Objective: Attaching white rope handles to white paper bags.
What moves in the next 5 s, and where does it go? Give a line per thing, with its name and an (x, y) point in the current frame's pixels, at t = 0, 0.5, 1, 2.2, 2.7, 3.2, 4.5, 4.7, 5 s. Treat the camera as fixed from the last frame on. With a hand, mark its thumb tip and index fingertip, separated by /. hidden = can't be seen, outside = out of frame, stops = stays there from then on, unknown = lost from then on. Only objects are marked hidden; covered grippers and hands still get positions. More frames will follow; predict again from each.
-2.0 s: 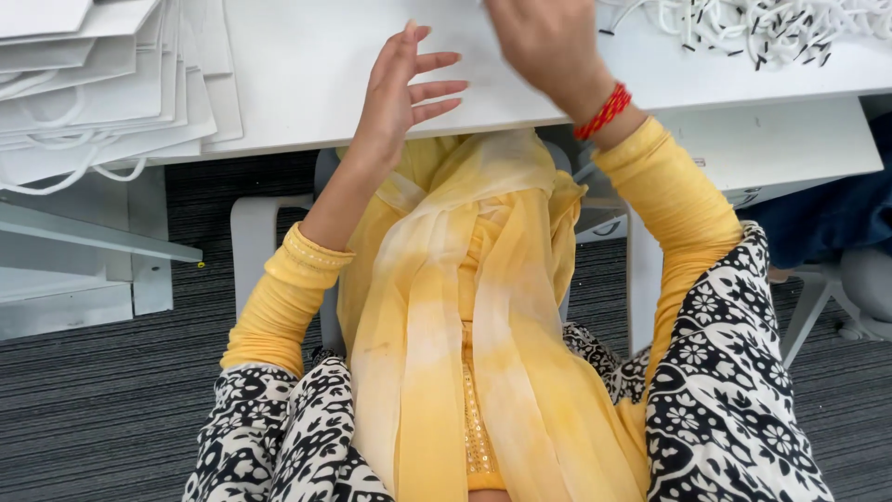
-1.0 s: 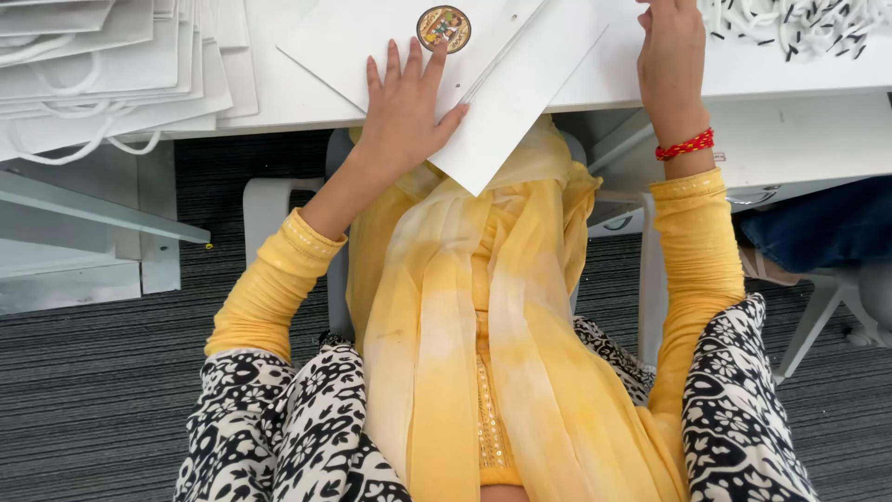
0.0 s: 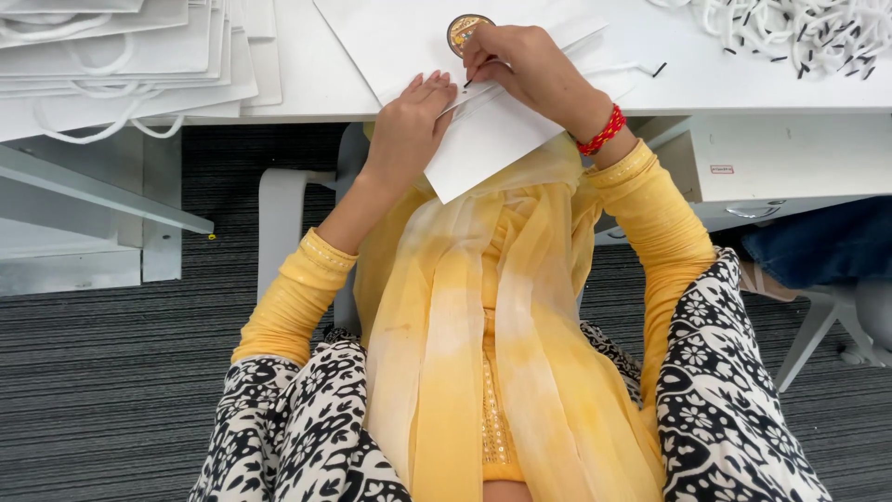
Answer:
white paper bag with round logo: (460, 67) (461, 69) (467, 69) (486, 69) stops
white rope handle with black tips: (592, 72) (580, 71) (578, 76) (592, 95) (578, 55) (558, 66) (516, 65) stops
left hand: (448, 107)/(451, 89) (451, 102)/(455, 90) (455, 95)/(459, 83) (453, 99)/(455, 90) (432, 100)/(442, 90) (463, 91)/(493, 64) (491, 79)/(492, 78) (487, 71)/(486, 72) (481, 73)/(487, 73)
right hand: (474, 69)/(477, 58) (466, 76)/(470, 71) (474, 82)/(472, 66) (530, 80)/(527, 75) (708, 22)/(710, 15) (643, 43)/(634, 33) (554, 59)/(551, 57) (557, 55)/(549, 56) (551, 54)/(541, 53)

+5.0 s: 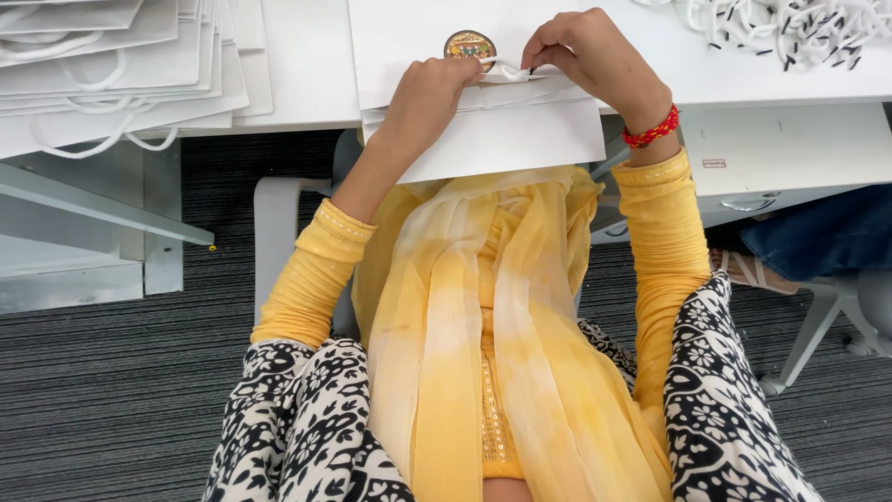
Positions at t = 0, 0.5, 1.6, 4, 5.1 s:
white rope handle with black tips: (502, 66) (500, 65) (496, 60) (485, 31) (485, 18)
left hand: (469, 75)/(475, 75) (467, 74)/(474, 77) (467, 71)/(474, 71) (498, 111)/(461, 37) (429, 112)/(424, 69)
right hand: (536, 54)/(526, 53) (534, 61)/(532, 56) (537, 79)/(535, 79) (682, 6)/(682, 10) (617, 124)/(605, 118)

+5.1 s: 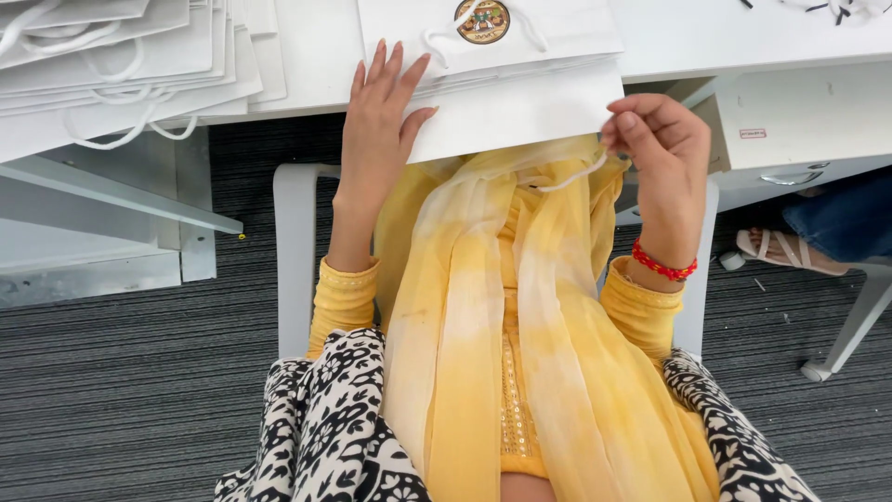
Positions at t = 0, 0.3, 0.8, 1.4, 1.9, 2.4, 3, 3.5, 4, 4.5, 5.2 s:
white paper bag with round logo: (491, 53) (492, 53) (499, 51) (502, 65) stops
white rope handle with black tips: (578, 174) (549, 172) (540, 176) (540, 165) (545, 178) (552, 179) (521, 156) (512, 143) (514, 153) (513, 154) (505, 149)
left hand: (432, 104)/(425, 61) (436, 86)/(419, 43) (415, 68)/(439, 40) (432, 30)/(420, 26) (428, 43)/(432, 42) (412, 18)/(430, 25) (439, 63)/(451, 34) (438, 71)/(455, 48) (426, 53)/(450, 42) (429, 63)/(453, 47) (428, 64)/(451, 49)
right hand: (625, 110)/(612, 104) (551, 128)/(542, 109) (537, 124)/(538, 118) (516, 128)/(509, 121) (514, 67)/(519, 75) (497, 54)/(497, 61) (505, 60)/(493, 48) (487, 68)/(484, 71) (479, 77)/(480, 73) (481, 71)/(482, 65) (476, 75)/(486, 64)

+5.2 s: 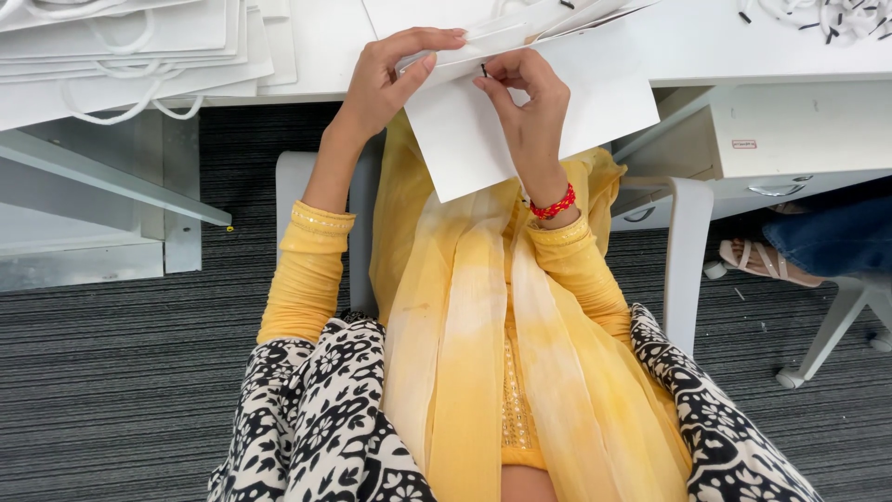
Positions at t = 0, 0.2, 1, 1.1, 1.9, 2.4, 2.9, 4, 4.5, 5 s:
white rope handle with black tips: (507, 151) (501, 142) (503, 150) (503, 151) (513, 154) (502, 138) (503, 141) (612, 112) (578, 99) (538, 108)
left hand: (433, 61)/(457, 47) (433, 60)/(457, 46) (434, 64)/(458, 48) (435, 65)/(459, 49) (438, 80)/(463, 55) (442, 80)/(464, 61) (440, 75)/(462, 59) (436, 75)/(460, 64) (428, 79)/(474, 71) (458, 92)/(477, 69)
right hand: (481, 75)/(492, 64) (482, 79)/(485, 67) (480, 68)/(492, 45) (480, 67)/(491, 48) (489, 69)/(484, 67) (501, 67)/(502, 55) (488, 95)/(504, 92) (736, 129)/(736, 134) (669, 106)/(668, 82) (600, 77)/(606, 83)

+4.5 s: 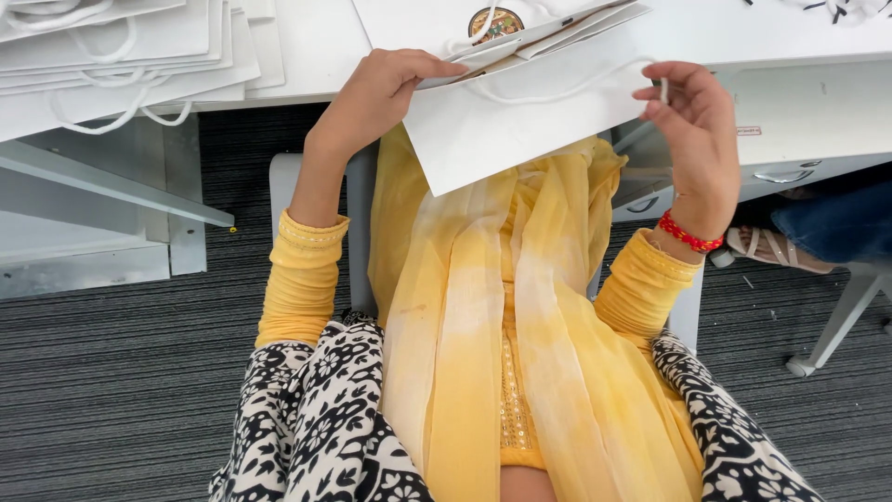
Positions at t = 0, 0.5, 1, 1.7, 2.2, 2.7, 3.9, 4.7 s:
white rope handle with black tips: (571, 92) (531, 101) (541, 95) (520, 83) (538, 60) (522, 58) (503, 75) (503, 86)
left hand: (420, 75)/(465, 66) (450, 87)/(468, 63) (529, 83)/(520, 9) outside/(513, 3) outside outside/(505, 4) (539, 52)/(497, 33) (538, 65)/(507, 33)
right hand: (662, 96)/(661, 72) (591, 68)/(598, 74) (591, 66)/(593, 61) (585, 65)/(590, 68) outside (568, 9)/(580, 11) (581, 46)/(581, 20) (577, 46)/(576, 34)

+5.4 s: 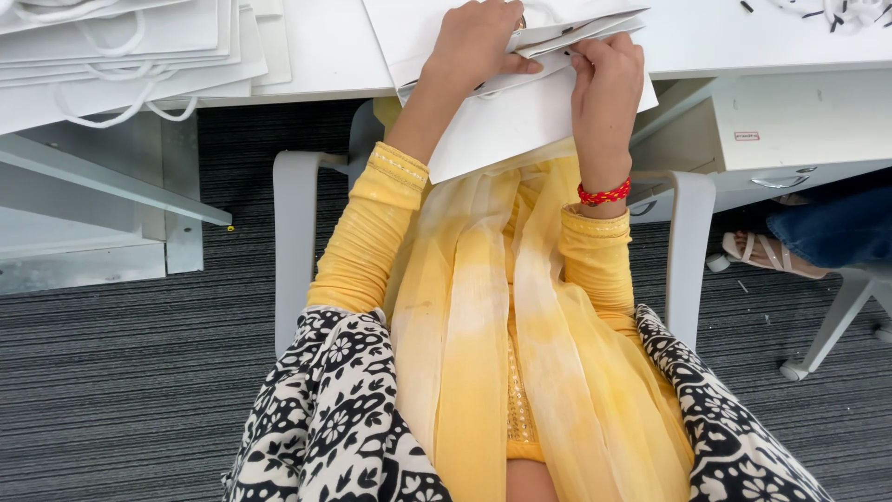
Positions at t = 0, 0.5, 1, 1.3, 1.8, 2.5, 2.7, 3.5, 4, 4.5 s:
white rope handle with black tips: hidden hidden hidden hidden hidden (531, 13) (531, 13) (518, 13) (492, 49) (572, 156)
white rope handle with black tips: (519, 84) (517, 82) (517, 88) (517, 88) (519, 92) (548, 77) (542, 87) (542, 45) (517, 83) (579, 165)
left hand: (536, 73)/(510, 28) (531, 74)/(507, 29) (534, 73)/(515, 22) (532, 74)/(510, 28) (531, 77)/(511, 30) (522, 80)/(507, 34) (523, 82)/(507, 33) (511, 92)/(504, 45) (460, 190)/(453, 88) (458, 172)/(454, 86)
right hand: (583, 56)/(578, 41) (577, 62)/(586, 52) (579, 51)/(599, 49) (591, 47)/(585, 35) (578, 46)/(582, 53) (490, 126)/(498, 107) (487, 138)/(500, 129) (557, 19)/outside (527, 48)/(516, 33) (565, 194)/(568, 170)

